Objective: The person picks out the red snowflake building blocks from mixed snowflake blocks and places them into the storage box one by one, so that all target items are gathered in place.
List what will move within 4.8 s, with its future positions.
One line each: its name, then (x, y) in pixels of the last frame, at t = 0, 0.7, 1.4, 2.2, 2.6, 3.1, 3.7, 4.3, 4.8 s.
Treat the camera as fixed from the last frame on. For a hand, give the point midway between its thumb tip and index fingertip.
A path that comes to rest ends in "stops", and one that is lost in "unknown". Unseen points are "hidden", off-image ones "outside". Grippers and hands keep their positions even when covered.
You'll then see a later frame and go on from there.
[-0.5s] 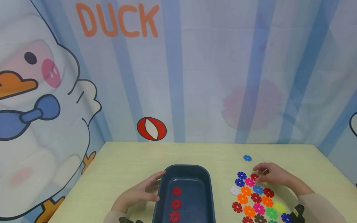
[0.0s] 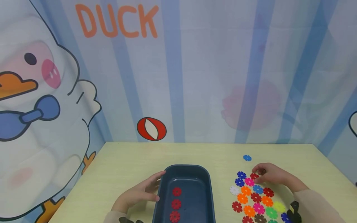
red snowflake block: (254, 177) (256, 176) (256, 175) (233, 171) (218, 179) (197, 199) (182, 218) (180, 221) hidden
right hand: (247, 172) (249, 172) (249, 170) (228, 165) (215, 173) (195, 191) (181, 209) (180, 216) (181, 221)

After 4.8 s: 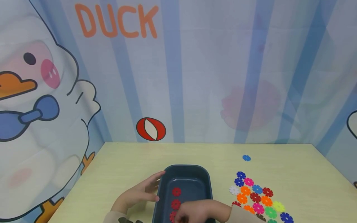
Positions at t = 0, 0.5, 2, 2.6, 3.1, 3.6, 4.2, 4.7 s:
right hand: (180, 222) (181, 219) (224, 190) (228, 196) (229, 198) stops

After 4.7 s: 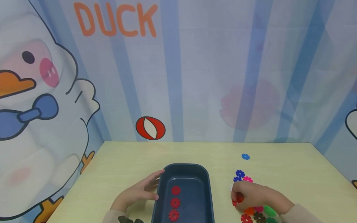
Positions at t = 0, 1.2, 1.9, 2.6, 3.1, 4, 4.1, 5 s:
red snowflake block: (237, 202) (238, 204) (225, 190) (197, 199) (187, 213) (185, 219) stops
right hand: (230, 198) (230, 195) (219, 182) (191, 190) (182, 202) (181, 210) (181, 210) (185, 197)

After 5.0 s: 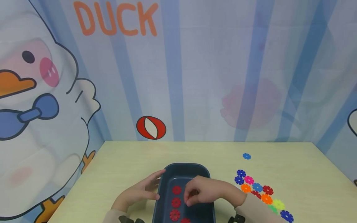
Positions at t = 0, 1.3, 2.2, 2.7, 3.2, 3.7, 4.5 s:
red snowflake block: (247, 218) (247, 218) (247, 218) (247, 219) (247, 218) (246, 218) (235, 201)
right hand: (186, 197) (232, 199) (239, 211) (240, 211) (239, 213) (239, 212) (227, 192)

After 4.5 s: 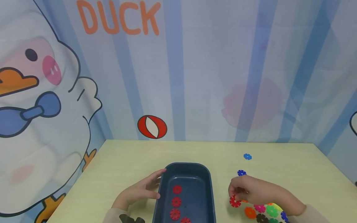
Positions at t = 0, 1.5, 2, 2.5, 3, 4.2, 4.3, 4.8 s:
red snowflake block: (235, 201) (190, 201) (187, 205) (186, 208) stops
right hand: (228, 192) (186, 190) (185, 194) (184, 196) (184, 197) (209, 180) (214, 181) (237, 180)

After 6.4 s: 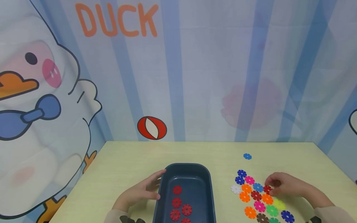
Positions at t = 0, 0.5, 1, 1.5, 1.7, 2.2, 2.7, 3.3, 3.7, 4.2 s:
red snowflake block: (268, 190) (268, 189) (269, 188) (269, 186) (266, 184) (249, 180) (224, 180) (200, 184) (191, 187) (186, 193)
right hand: (260, 183) (261, 184) (262, 183) (262, 179) (259, 177) (241, 174) (221, 173) (197, 177) (188, 179) (184, 183)

